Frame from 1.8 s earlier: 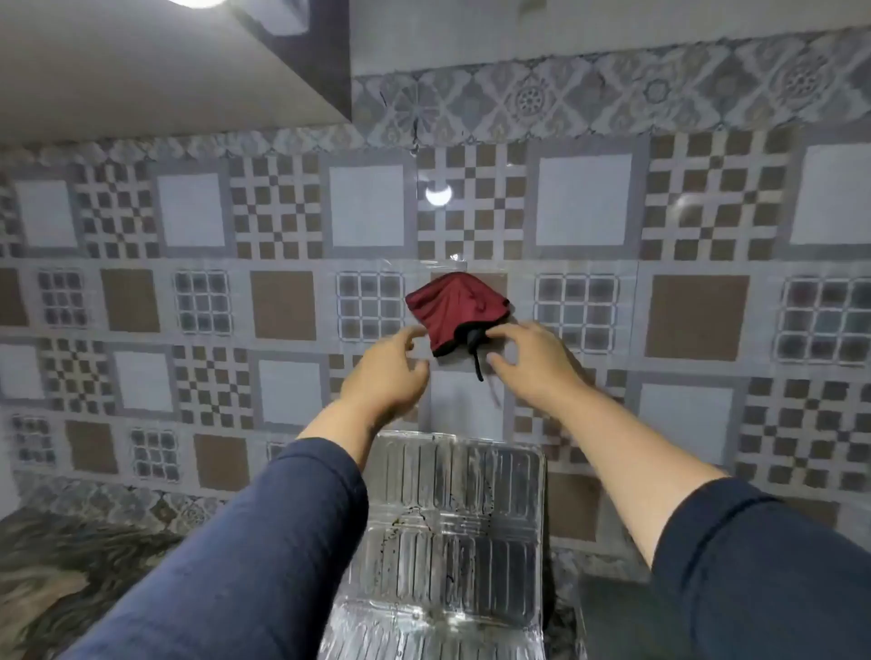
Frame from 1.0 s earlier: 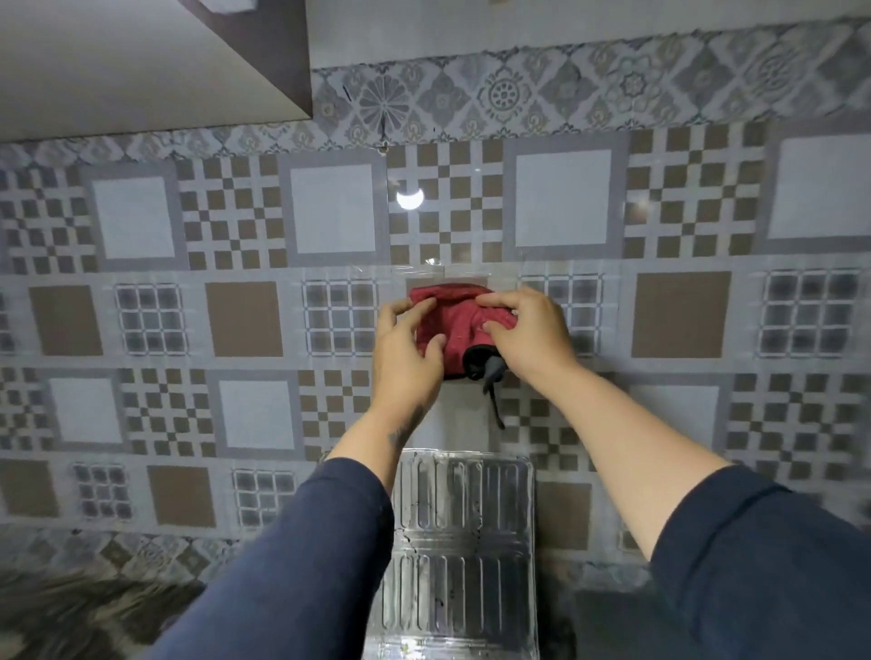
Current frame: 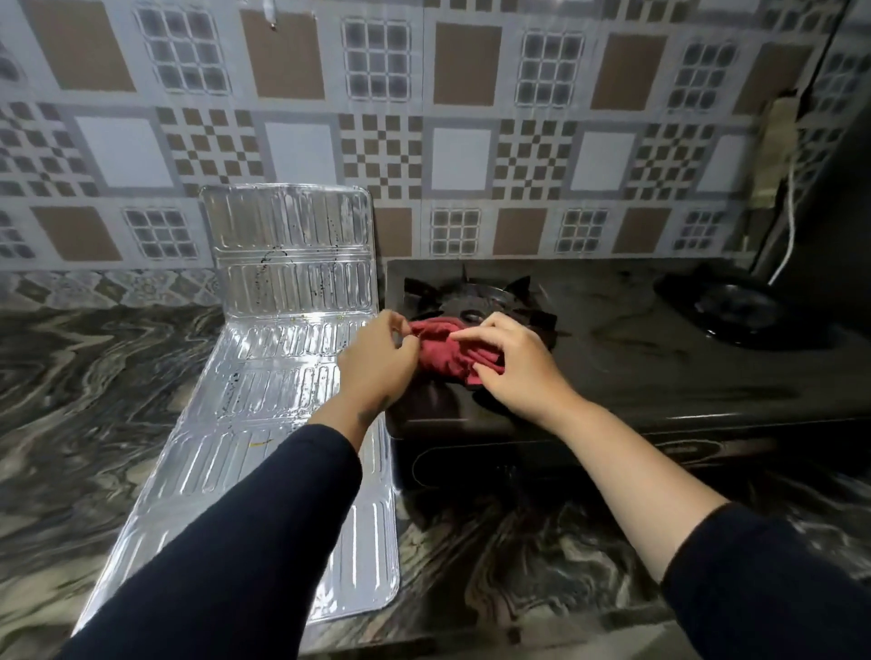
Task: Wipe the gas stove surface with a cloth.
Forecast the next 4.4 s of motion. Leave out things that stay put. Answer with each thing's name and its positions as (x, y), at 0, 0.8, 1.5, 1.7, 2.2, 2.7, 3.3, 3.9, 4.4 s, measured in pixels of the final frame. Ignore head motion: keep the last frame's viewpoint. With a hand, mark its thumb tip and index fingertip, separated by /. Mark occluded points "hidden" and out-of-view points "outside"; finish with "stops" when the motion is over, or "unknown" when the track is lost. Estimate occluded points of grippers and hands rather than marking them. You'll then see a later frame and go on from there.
red cloth with black trim: (446, 350) (455, 398) (566, 401) (596, 391) (616, 370) (589, 329) (549, 273) (534, 269) (450, 264)
left hand: (412, 337)/(413, 334) (418, 343)/(420, 341) (491, 378)/(484, 340) (536, 390)/(534, 368) (552, 345)/(554, 341) (543, 292)/(527, 279) (547, 287)/(519, 265) (495, 258)/(466, 240) (452, 277)/(408, 252)
right hand: (476, 368)/(450, 335) (435, 397)/(429, 362) (551, 390)/(543, 364) (572, 370)/(566, 348) (592, 355)/(589, 333) (573, 326)/(563, 303) (531, 271)/(525, 257) (512, 273)/(504, 258) (439, 273)/(426, 257)

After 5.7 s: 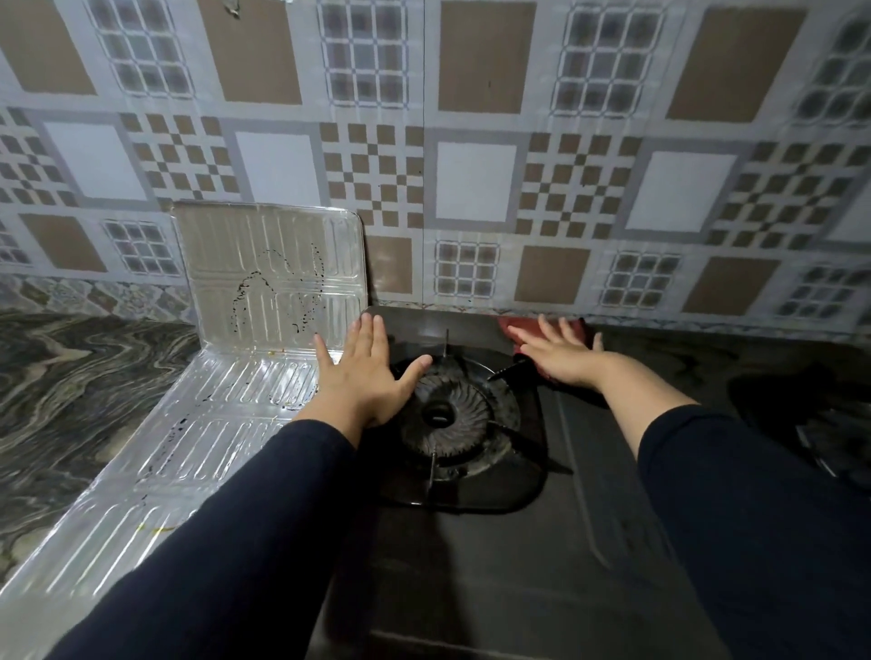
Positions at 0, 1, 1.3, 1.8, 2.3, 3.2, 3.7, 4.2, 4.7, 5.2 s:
red cloth with black trim: (539, 340) (766, 562) outside outside outside (712, 520) (655, 385) (674, 340) (685, 348) (698, 351)
left hand: (427, 357)/(377, 313) (667, 516)/(622, 441) (714, 559)/(640, 467) (703, 554)/(634, 464) (705, 546)/(635, 467) (631, 463)/(628, 411) (594, 380)/(594, 339) (624, 357)/(598, 318) (630, 365)/(596, 324) (629, 365)/(595, 324)
right hand: (523, 343)/(510, 327) (736, 560)/(711, 502) outside/(865, 555) outside outside (672, 516)/(671, 462) (632, 383)/(620, 357) (648, 327)/(656, 316) (658, 329)/(691, 311) (650, 328)/(704, 322)

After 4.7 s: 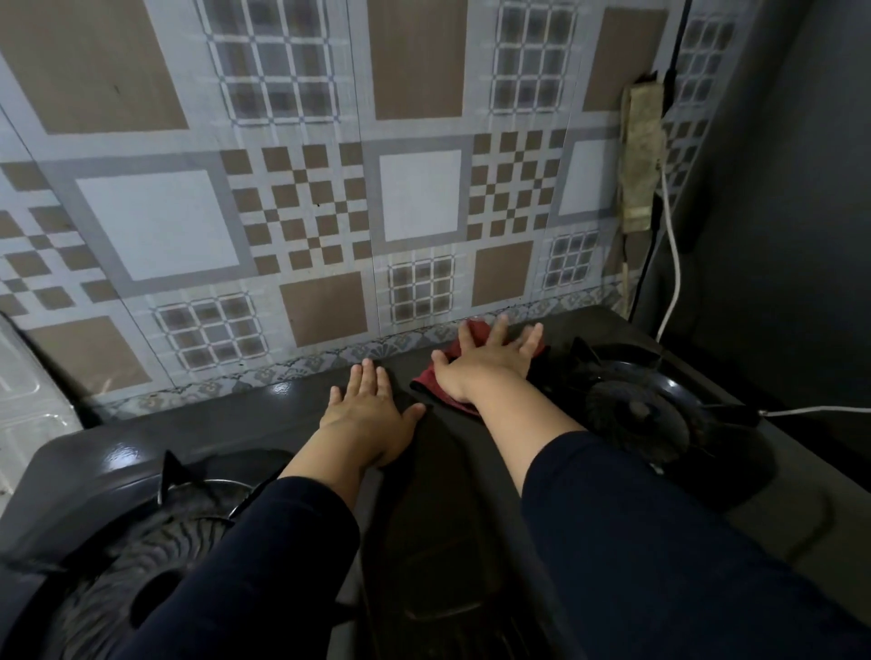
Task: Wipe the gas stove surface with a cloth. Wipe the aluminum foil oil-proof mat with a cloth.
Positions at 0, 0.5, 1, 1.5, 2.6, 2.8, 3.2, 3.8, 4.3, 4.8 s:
red cloth with black trim: (472, 358) (487, 354) (594, 316) (556, 320) outside outside outside outside outside outside
ribbed aluminum foil mat: (27, 408) (27, 408) (27, 408) (27, 408) (27, 408) (27, 408) (27, 408) outside outside outside
left hand: (421, 402)/(380, 361) (421, 401)/(380, 360) (420, 401)/(382, 359) (421, 399)/(381, 361) outside outside outside unknown
right hand: (441, 349)/(468, 316) (437, 345)/(485, 321) (514, 303)/(576, 294) (478, 314)/(532, 301) outside outside outside unknown

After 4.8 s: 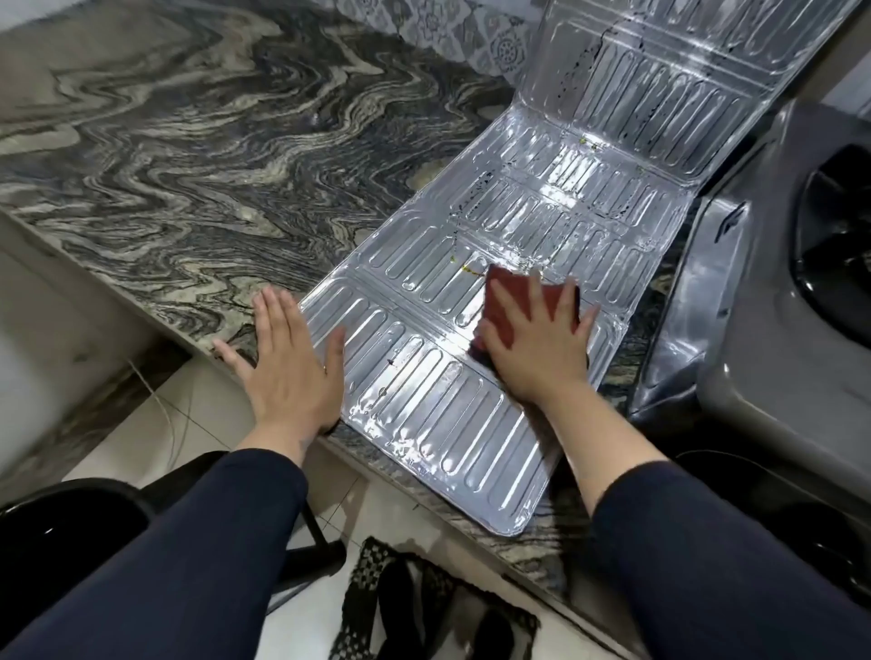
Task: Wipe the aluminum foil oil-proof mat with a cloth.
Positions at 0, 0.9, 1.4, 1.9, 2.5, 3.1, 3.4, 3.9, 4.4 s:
red cloth with black trim: (524, 312) (380, 365) (413, 267) (454, 230) (371, 319) (429, 191) (405, 215) (448, 269) (397, 318)
ribbed aluminum foil mat: (551, 218) (531, 196) (514, 201) (513, 193) (468, 295) (446, 261) (454, 259) (450, 286) (413, 306)
left hand: (338, 326)/(280, 289) (325, 322)/(277, 288) (330, 320)/(277, 287) (329, 321)/(275, 289) (322, 249)/(318, 218) (328, 255)/(324, 221) (329, 254)/(325, 219) (314, 241)/(309, 200) (351, 252)/(332, 217)
right hand: (483, 320)/(497, 277) (361, 395)/(333, 349) (379, 275)/(378, 239) (426, 240)/(430, 208) (335, 331)/(340, 287) (402, 197)/(403, 169) (374, 221)/(372, 191) (414, 274)/(422, 238) (373, 342)/(365, 299)

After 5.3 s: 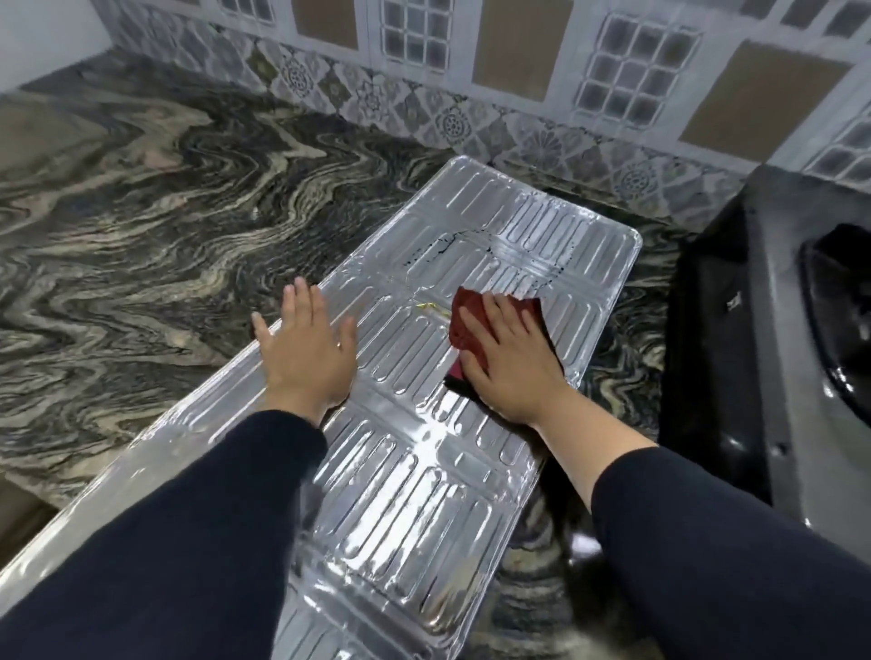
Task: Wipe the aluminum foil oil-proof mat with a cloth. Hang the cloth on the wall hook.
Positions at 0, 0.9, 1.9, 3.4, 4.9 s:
red cloth with black trim: (490, 336) (547, 270) (505, 200) (484, 244) outside
ribbed aluminum foil mat: (422, 395) (439, 349) (414, 301) (547, 294) (547, 294)
left hand: (346, 314)/(310, 285) (351, 309)/(313, 280) (353, 308)/(313, 275) (439, 220)/(438, 208) outside
right hand: (462, 349)/(463, 304) (515, 258)/(515, 233) (478, 199)/(484, 178) (483, 195)/(470, 178) outside

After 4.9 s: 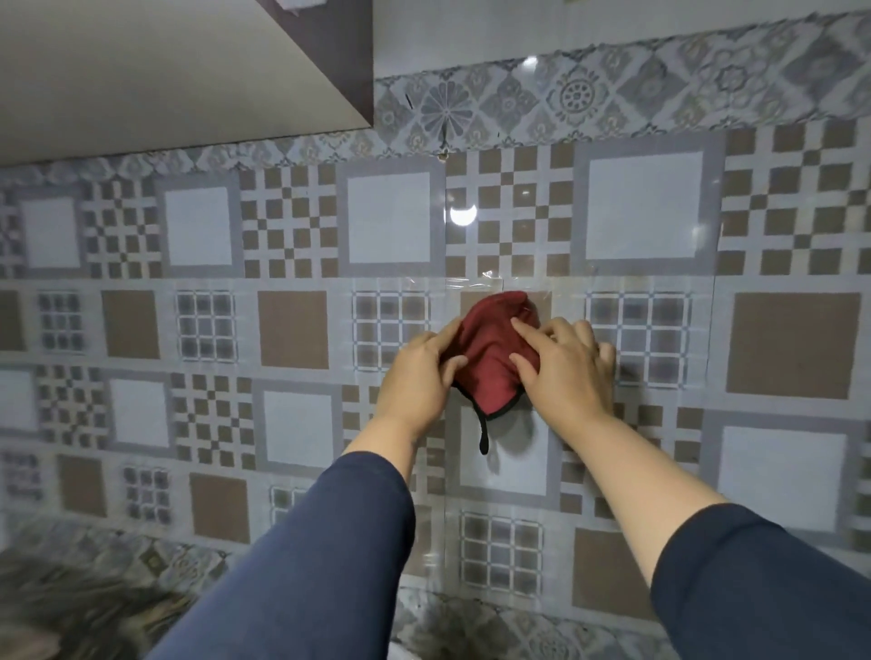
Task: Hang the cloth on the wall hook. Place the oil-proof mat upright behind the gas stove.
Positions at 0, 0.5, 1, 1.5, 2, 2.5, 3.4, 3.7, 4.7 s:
red cloth with black trim: (493, 351) (453, 443) stops
left hand: (461, 354)/(460, 314) outside outside outside outside unknown
right hand: (513, 350)/(514, 314) outside outside outside outside outside (409, 349)/(361, 295) (764, 318)/(766, 276) outside

